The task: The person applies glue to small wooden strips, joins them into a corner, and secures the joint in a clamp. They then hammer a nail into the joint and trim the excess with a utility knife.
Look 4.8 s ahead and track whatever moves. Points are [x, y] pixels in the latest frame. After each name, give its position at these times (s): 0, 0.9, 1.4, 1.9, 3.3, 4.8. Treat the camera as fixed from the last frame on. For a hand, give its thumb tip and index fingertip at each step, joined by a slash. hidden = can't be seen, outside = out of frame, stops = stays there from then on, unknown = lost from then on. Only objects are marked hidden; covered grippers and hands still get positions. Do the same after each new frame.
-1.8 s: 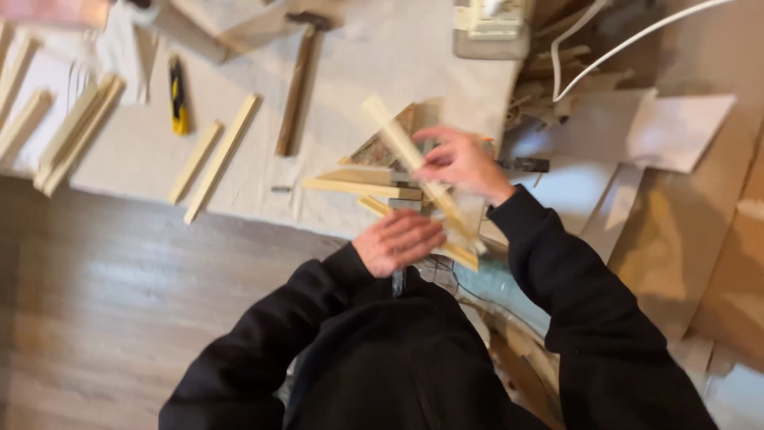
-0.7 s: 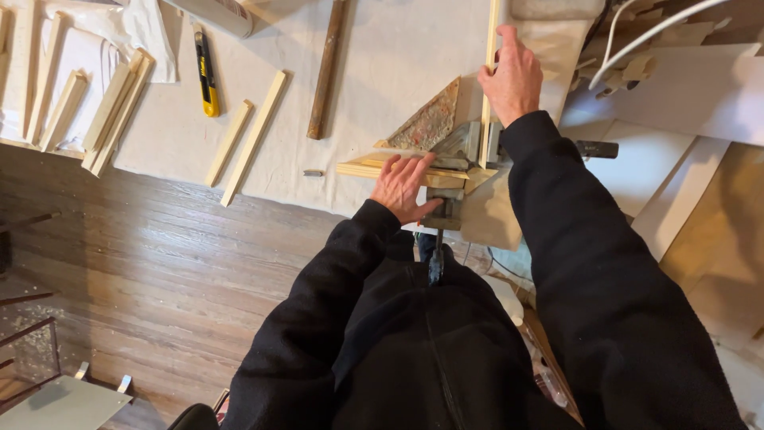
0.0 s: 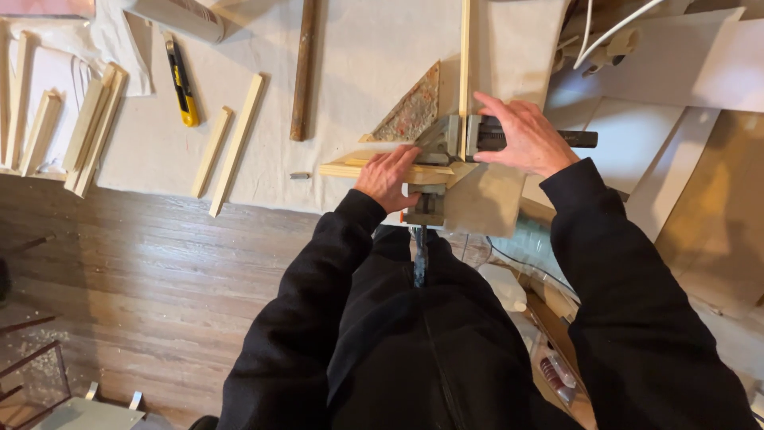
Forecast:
mottled triangular plate: [413, 111] [413, 111] [413, 111] [435, 100] [452, 125] [443, 126]
left hand: [415, 196]/[417, 148] [406, 175]/[396, 168] [400, 139]/[397, 130] [404, 115]/[412, 93] [422, 141]/[433, 116] [404, 132]/[399, 111]
right hand: [477, 162]/[478, 92] [471, 98]/[488, 80] [472, 99]/[487, 83] [473, 98]/[489, 77] [481, 87]/[490, 63] unknown

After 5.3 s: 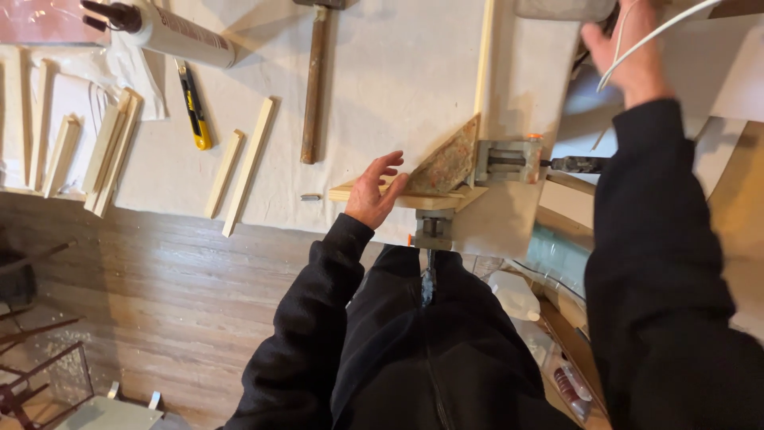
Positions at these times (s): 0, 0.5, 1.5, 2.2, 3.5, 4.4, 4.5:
left hand: [404, 179]/[399, 153] [401, 201]/[396, 171] [374, 207]/[383, 196] [366, 184]/[379, 177] [413, 208]/[425, 191] stops
right hand: [588, 32]/outside [540, 160]/[537, 169] [435, 213]/[458, 198] [435, 211]/[455, 203] [468, 247]/[479, 245] [408, 284]/[424, 271] [412, 283]/[421, 276]

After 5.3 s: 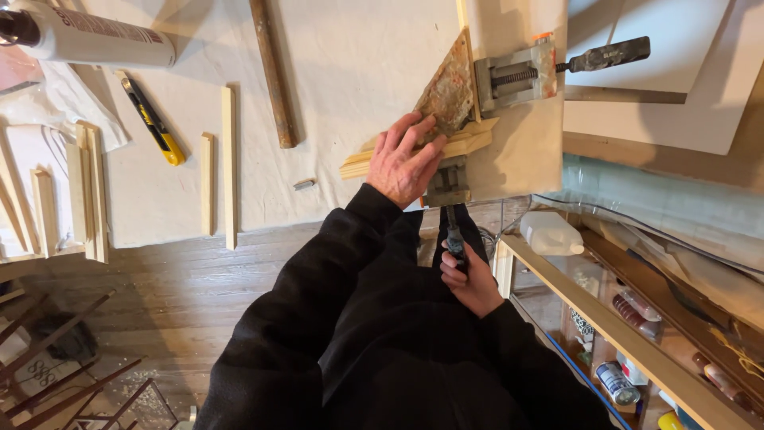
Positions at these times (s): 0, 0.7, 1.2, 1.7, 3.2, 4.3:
long thin wooden strip: [467, 38] [467, 38] [467, 38] [467, 38] [467, 38] [476, 23]
left hand: [438, 156]/[443, 138] [445, 154]/[446, 137] [443, 154]/[443, 137] [444, 154]/[445, 137] [444, 153]/[445, 134] [461, 163]/[475, 118]
right hand: [462, 241]/[445, 248] [475, 239]/[464, 235] [472, 236]/[458, 234] [475, 233]/[451, 240] [474, 233]/[447, 245] [479, 12]/outside

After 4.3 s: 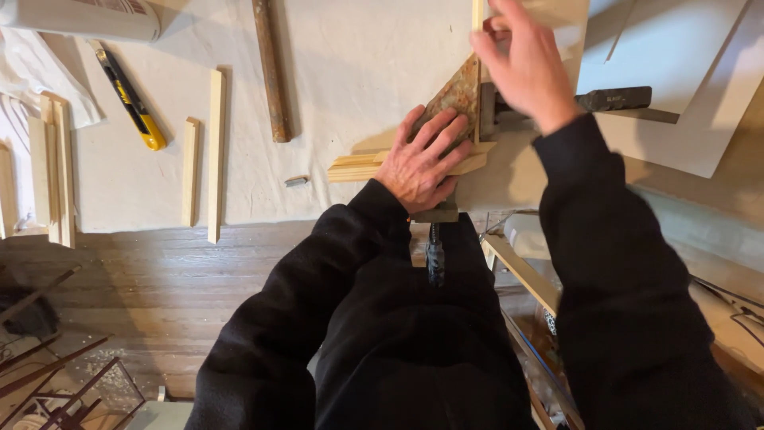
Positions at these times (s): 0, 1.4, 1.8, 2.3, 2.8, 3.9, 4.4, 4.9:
black clamp screw handle: [616, 99] [624, 81] [605, 96] [603, 98] [609, 92] [611, 91] [616, 86] [609, 90]
right hand: [481, 37]/[493, 6] [580, 87]/[596, 46] [577, 107]/[577, 91] [594, 104]/[597, 91] [596, 111]/[600, 92] [592, 96]/[590, 98] [594, 90]/[581, 103] [544, 115]/[586, 99]

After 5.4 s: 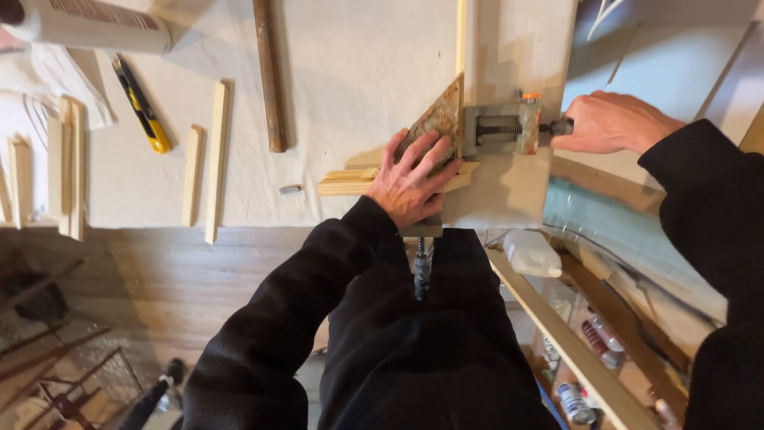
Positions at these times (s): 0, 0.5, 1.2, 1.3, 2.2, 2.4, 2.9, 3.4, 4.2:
short thin wooden strip: [394, 173] [403, 174] [417, 176] [416, 177] [400, 178] stops
thick mitred wooden block: [394, 185] [452, 182] [460, 177] [461, 178] [398, 189] [396, 191] [394, 190] stops
mottled triangular plate: [438, 124] [449, 114] [441, 107] [441, 106] [432, 126] stops
black clamp screw handle: [421, 275] [430, 278] [446, 272] [448, 273] hidden hidden hidden hidden hidden
left hand: [438, 195]/[455, 160] [439, 195]/[463, 162] [448, 192]/[464, 157] [449, 191]/[465, 156] [357, 176]/[367, 156] [354, 184]/[366, 172] [360, 181]/[368, 170] stops
right hand: [558, 144]/[595, 139] [449, 261]/[421, 264] [431, 261]/[447, 261] [436, 263]/[451, 257] [414, 204]/[464, 174] [417, 203]/[461, 174] stops

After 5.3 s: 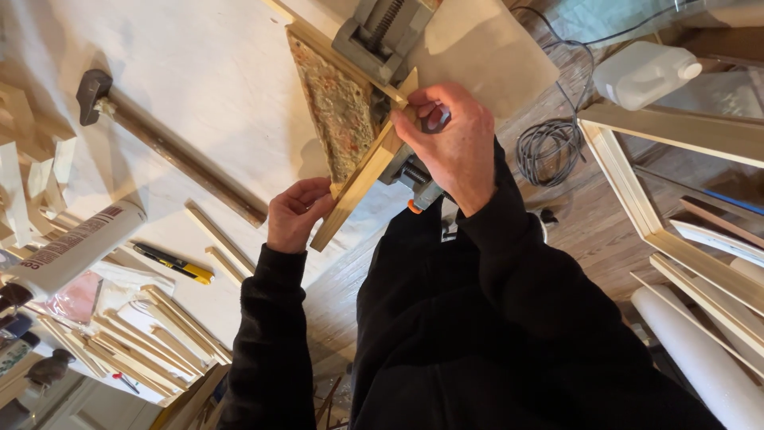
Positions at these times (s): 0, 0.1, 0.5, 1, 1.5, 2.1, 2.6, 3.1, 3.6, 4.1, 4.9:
right hand: [395, 114]/[412, 103] [394, 113]/[412, 103] [394, 112]/[409, 102] [414, 97]/[414, 97] [405, 107]/[408, 104] [404, 117]/[405, 107] [422, 126]/[425, 110] [502, 147]/[492, 122] [486, 138]/[505, 131] [402, 114]/[421, 90] [479, 192]/[492, 179]

